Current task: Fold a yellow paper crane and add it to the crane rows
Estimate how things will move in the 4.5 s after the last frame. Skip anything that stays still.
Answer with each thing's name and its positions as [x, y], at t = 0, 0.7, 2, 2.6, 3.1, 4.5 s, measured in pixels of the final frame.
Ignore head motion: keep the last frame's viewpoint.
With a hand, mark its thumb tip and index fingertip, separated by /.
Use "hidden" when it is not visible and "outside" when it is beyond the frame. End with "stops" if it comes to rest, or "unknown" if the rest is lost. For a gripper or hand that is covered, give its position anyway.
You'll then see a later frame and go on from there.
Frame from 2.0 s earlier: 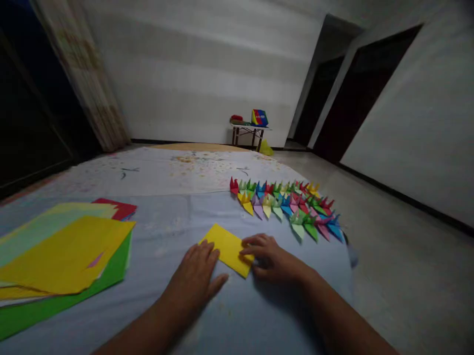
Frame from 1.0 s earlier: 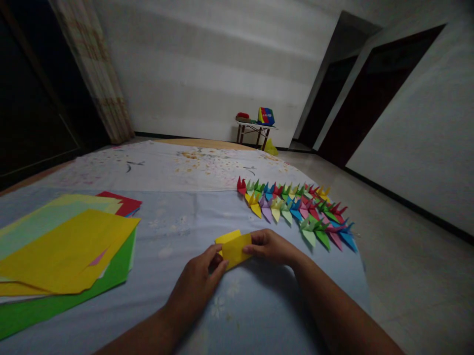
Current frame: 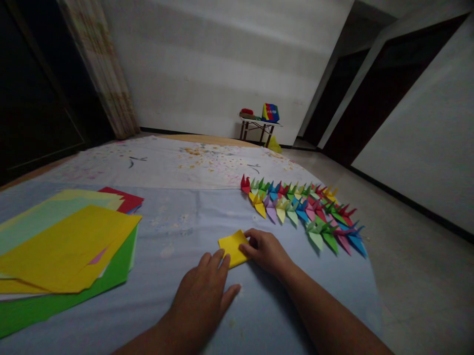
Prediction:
left hand: [234, 285]/[230, 259] [228, 263]/[231, 263] stops
right hand: [242, 247]/[241, 240] [243, 247]/[243, 231] [245, 256]/[250, 227] [240, 262]/[244, 230] [248, 258]/[249, 228] unknown

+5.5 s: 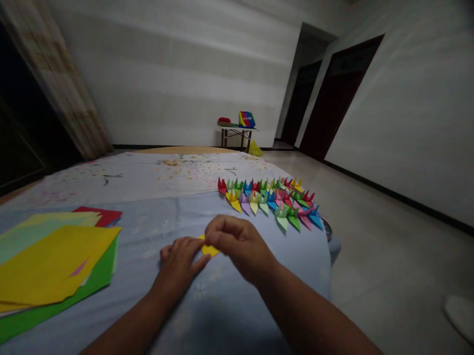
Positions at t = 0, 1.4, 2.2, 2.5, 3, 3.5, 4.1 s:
right hand: [204, 247]/[201, 256] [222, 253]/[216, 247] [226, 240]/[228, 241] [222, 237]/[224, 238] [220, 239]/[221, 235] stops

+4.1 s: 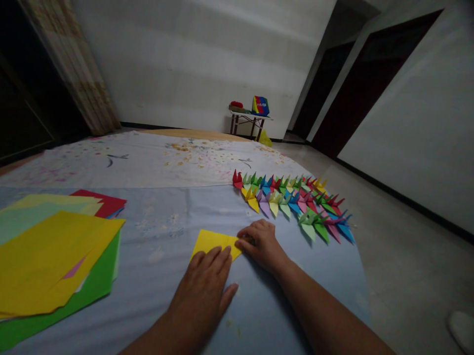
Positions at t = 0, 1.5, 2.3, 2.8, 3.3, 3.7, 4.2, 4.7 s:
small folded yellow paper: [216, 245] [221, 244] [222, 246] [223, 247] [222, 245] [224, 251] [226, 239] [231, 251]
left hand: [233, 285]/[234, 260] [234, 291]/[236, 262] [226, 281]/[231, 262] [232, 288]/[234, 265] [232, 282]/[235, 265] [231, 274]/[230, 263] [217, 238]/[215, 238] [213, 253]/[211, 252]
right hand: [237, 244]/[238, 237] [236, 248]/[243, 223] [246, 243]/[250, 222] [239, 247]/[246, 222] [245, 242]/[247, 234] [235, 243]/[235, 238] [240, 241]/[237, 221] [241, 246]/[238, 226]

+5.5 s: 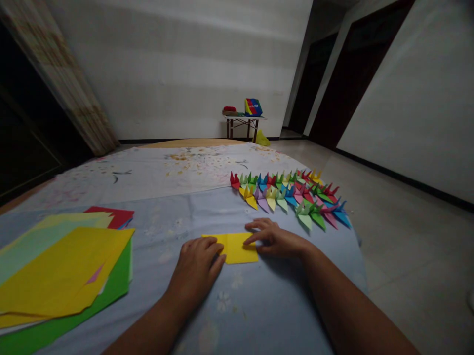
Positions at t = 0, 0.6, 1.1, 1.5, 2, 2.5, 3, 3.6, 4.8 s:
small folded yellow paper: [233, 248] [234, 248] [231, 246] [228, 247] [228, 245] [225, 244] [224, 244] [225, 243] [231, 242]
right hand: [260, 251]/[245, 246] [258, 264]/[246, 249] [244, 241]/[246, 242] [236, 236]/[242, 240] [233, 234]/[239, 236] [230, 236]/[235, 235] [231, 237]/[236, 234] [231, 235]/[235, 232] [254, 226]/[256, 206]

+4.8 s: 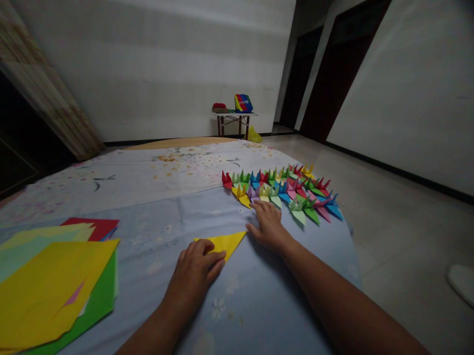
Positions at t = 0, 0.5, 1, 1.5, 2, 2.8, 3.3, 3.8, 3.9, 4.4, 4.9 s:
small folded yellow paper: [224, 245] [221, 245] [221, 246] [220, 246] [220, 247] [218, 248] [217, 249] [208, 234] [207, 233] [209, 235] [212, 239]
left hand: [222, 262]/[226, 257] [224, 272]/[231, 262] [224, 284]/[227, 270] [224, 281]/[228, 272] [220, 282]/[228, 273] [198, 255]/[200, 250] [214, 261]/[209, 264] [214, 246]/[205, 233] stops
right hand: [248, 227]/[249, 206] [231, 251]/[233, 222] [243, 234]/[246, 213] [232, 243]/[234, 220] [239, 231]/[238, 220] [230, 250]/[232, 237] [227, 250]/[231, 241] [220, 252]/[225, 246] [218, 259]/[222, 250] [220, 252]/[220, 251] [223, 248]/[222, 248]

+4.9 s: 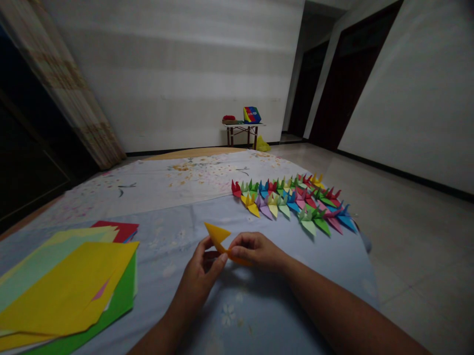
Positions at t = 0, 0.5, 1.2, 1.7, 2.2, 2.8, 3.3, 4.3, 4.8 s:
small folded yellow paper: [223, 245] [224, 247] [225, 248] [226, 250] [231, 251] [231, 247] [230, 249] [229, 252] [230, 247]
left hand: [224, 253]/[219, 238] [225, 254]/[220, 239] [226, 255]/[221, 238] [226, 256]/[222, 239] [232, 254]/[229, 238] [230, 254]/[228, 238] [231, 253]/[228, 237] [231, 255]/[228, 238] [228, 254]/[224, 236]

